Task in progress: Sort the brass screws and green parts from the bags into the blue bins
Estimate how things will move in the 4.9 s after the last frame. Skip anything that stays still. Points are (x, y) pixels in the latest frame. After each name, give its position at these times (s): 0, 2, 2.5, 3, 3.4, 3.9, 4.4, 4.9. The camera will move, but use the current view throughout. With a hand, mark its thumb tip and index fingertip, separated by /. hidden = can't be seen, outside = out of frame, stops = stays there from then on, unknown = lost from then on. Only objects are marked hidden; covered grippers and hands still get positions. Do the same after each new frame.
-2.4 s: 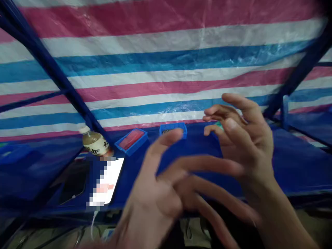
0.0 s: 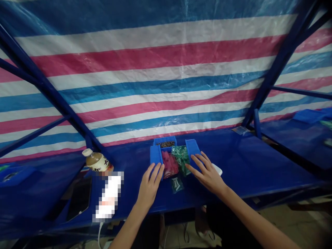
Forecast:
blue plastic bin: (156, 156) (135, 153) stops
long blue plastic bin: (193, 151) (223, 146) stops
bunch of pink plastic bags: (169, 164) (162, 166) (160, 164) (158, 163) (157, 154) (159, 154) (164, 161) (166, 161)
bunch of green parts bags: (182, 160) (188, 165) (188, 163) (186, 162) (186, 165) (181, 170) (185, 173) (185, 173)
left hand: (155, 178)/(164, 168) (148, 161)/(144, 151) (170, 168)/(160, 156) (166, 167)/(167, 159) (151, 155)/(152, 155) (151, 152)/(156, 154) (178, 166)/(174, 160) (169, 165)/(167, 159)
right hand: (197, 171)/(186, 166) (218, 151)/(238, 141) (178, 160)/(180, 150) (181, 159)/(178, 155) (183, 157)/(183, 148) (173, 168)/(174, 158) (184, 162)/(183, 144) (200, 149)/(201, 145)

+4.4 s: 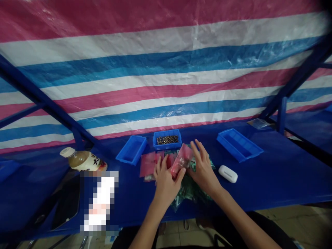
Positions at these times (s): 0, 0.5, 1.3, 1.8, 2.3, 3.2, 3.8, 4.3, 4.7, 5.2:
bunch of pink plastic bags: (166, 163) (168, 162) (157, 165) (161, 162) (167, 162) (168, 162) (173, 164) (173, 163) (173, 162) (161, 164)
bunch of green parts bags: (192, 181) (192, 181) (192, 181) (192, 181) (192, 181) (192, 181) (192, 181) (206, 194) (204, 191) (197, 183)
left hand: (183, 170)/(178, 160) (172, 168)/(169, 158) (145, 165)/(139, 177) (168, 169)/(162, 169) (152, 157)/(153, 157) (167, 166)/(165, 161) (171, 166)/(174, 154) (201, 214)/(195, 168) (190, 183)/(192, 168) (174, 168)/(180, 157)
right hand: (190, 165)/(191, 144) (211, 148)/(212, 143) (212, 150)/(211, 148) (197, 156)/(195, 153) (205, 151)/(204, 145) (226, 144)/(227, 135) (203, 154)/(200, 144) (199, 165)/(198, 147) (195, 168)/(194, 156) (185, 184)/(190, 161)

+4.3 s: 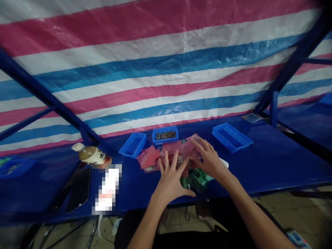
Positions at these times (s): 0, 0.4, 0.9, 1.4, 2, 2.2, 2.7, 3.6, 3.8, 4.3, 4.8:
bunch of pink plastic bags: (169, 154) (169, 154) (159, 155) (151, 153) (153, 156) (153, 155) (157, 156) (158, 158) (162, 159) (165, 160) (167, 160)
bunch of green parts bags: (195, 176) (194, 176) (188, 170) (181, 159) (176, 149) (180, 152) (180, 158) (177, 166) stops
left hand: (193, 197)/(188, 158) (184, 173)/(186, 159) (170, 160)/(176, 150) (144, 148)/(140, 142) (144, 154)/(135, 144) (144, 154)/(140, 147) (155, 155)/(149, 149) (169, 163)/(166, 151) (170, 161)/(161, 147) (167, 157)/(159, 148) (166, 156)/(162, 147)
right hand: (192, 156)/(192, 140) (189, 159)/(188, 149) (180, 173)/(184, 152) (176, 159)/(175, 147) (187, 139)/(188, 133) (186, 141)/(191, 133) (184, 148)/(188, 139) (180, 151)/(181, 141) (179, 151)/(180, 140) (179, 152)/(180, 140) (178, 153)/(178, 140)

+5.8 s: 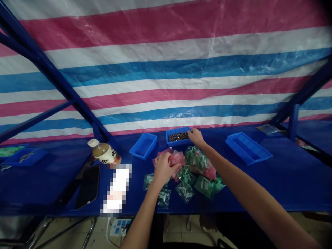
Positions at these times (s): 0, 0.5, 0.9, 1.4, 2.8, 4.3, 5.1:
blue plastic bin: (178, 136) (194, 140) (190, 146) (185, 149) (187, 148) (209, 140) (208, 138)
bunch of pink plastic bags: (172, 160) (165, 156) (166, 154) (163, 156) stops
heap of brass screws: (178, 137) (194, 140) (190, 148) (182, 153) (185, 160) hidden hidden
left hand: (180, 164)/(173, 158) (164, 152)/(158, 152) (169, 156)/(159, 145) (188, 163)/(172, 147) (191, 163)/(173, 149) (193, 163)/(191, 153) (192, 156)/(189, 156)
right hand: (189, 131)/(189, 135) (207, 133)/(210, 139) (202, 140)/(203, 143) (193, 149)/(193, 147) (197, 158)/(198, 159) (217, 141)/(223, 136) (212, 147)/(206, 142)

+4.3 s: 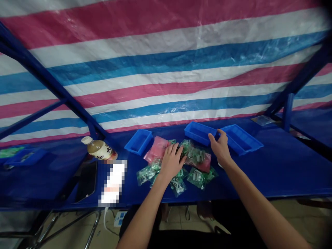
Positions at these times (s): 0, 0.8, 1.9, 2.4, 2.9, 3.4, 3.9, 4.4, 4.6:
blue plastic bin: (201, 133) (200, 131) (175, 128) stops
heap of brass screws: hidden hidden (176, 153) (184, 152) (184, 152) (184, 152) (173, 157) (167, 154) (167, 154)
left hand: (185, 156)/(183, 147) (185, 149)/(182, 149) (172, 137)/(174, 146) (188, 128)/(188, 136) (168, 127)/(168, 131) (161, 132)/(163, 138) (167, 143)/(170, 143) (160, 146)/(154, 139) (154, 144)/(152, 137)
right hand: (208, 134)/(215, 129) (203, 140)/(198, 135) (192, 145)/(188, 144) (200, 141)/(196, 140) (196, 143)/(194, 143) (183, 155)/(181, 148) (169, 165)/(168, 150) (166, 159)/(168, 150) (166, 159)/(167, 150)

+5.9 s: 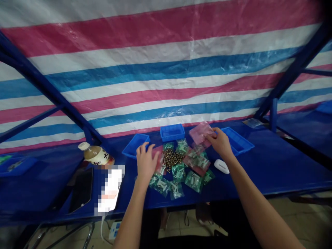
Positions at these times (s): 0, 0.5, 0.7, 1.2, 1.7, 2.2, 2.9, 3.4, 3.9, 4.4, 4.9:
bunch of pink plastic bags: (157, 158) (157, 156) (155, 159) (163, 158) (163, 158) (163, 158) (163, 158) (163, 158) (163, 155) (159, 149) (159, 148)
bunch of green parts bags: (184, 174) (184, 174) (184, 174) (184, 172) (183, 172) (183, 172) (182, 169) (182, 169) (182, 168) (178, 170) (177, 166)
left hand: (158, 152)/(156, 145) (178, 164)/(173, 150) (175, 160)/(172, 151) (172, 155)/(171, 152) (168, 151)/(169, 152) (158, 145)/(160, 147) (146, 140)/(149, 146) (160, 143)/(161, 148) (165, 154)/(166, 147) (162, 185)/(159, 162) (170, 170)/(166, 153)
right hand: (204, 135)/(207, 132) (208, 142)/(213, 129) (195, 151)/(197, 138) (182, 165)/(184, 146) (183, 159)/(181, 150) (189, 151)/(184, 143) (187, 146)/(184, 145) (185, 152)/(182, 145) (183, 157)/(183, 143) (188, 178)/(181, 149) (177, 164)/(177, 150)

